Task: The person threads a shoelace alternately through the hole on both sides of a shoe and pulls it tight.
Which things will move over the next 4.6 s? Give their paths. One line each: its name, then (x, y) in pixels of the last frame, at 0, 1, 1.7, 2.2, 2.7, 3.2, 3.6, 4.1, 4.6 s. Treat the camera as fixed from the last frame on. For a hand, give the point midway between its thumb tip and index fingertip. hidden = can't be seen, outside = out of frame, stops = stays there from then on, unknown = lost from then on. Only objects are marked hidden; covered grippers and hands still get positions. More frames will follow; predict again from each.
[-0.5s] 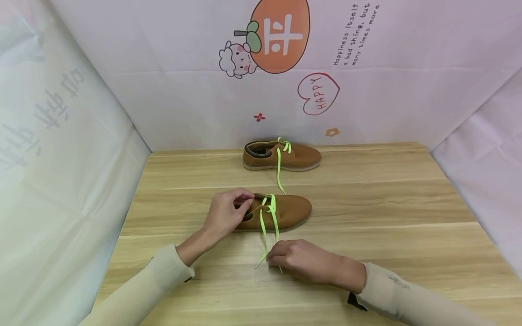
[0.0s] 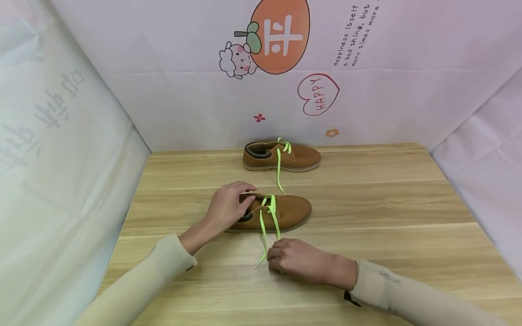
right hand: (281, 266) (283, 256) (280, 254) (277, 222) (275, 203) (272, 200) (271, 200) (270, 198) (269, 193)

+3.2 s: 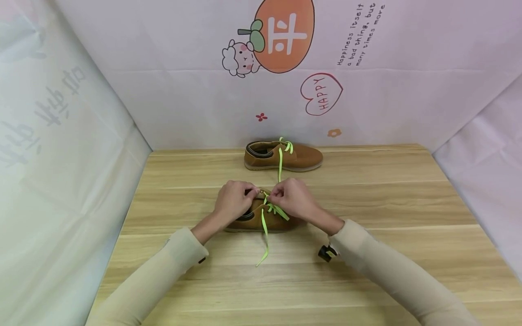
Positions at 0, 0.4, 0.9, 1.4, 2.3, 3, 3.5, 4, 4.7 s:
right hand: (274, 200) (273, 200) (272, 198) (271, 193) (264, 195) (266, 185) (270, 167) (271, 158) (263, 174)

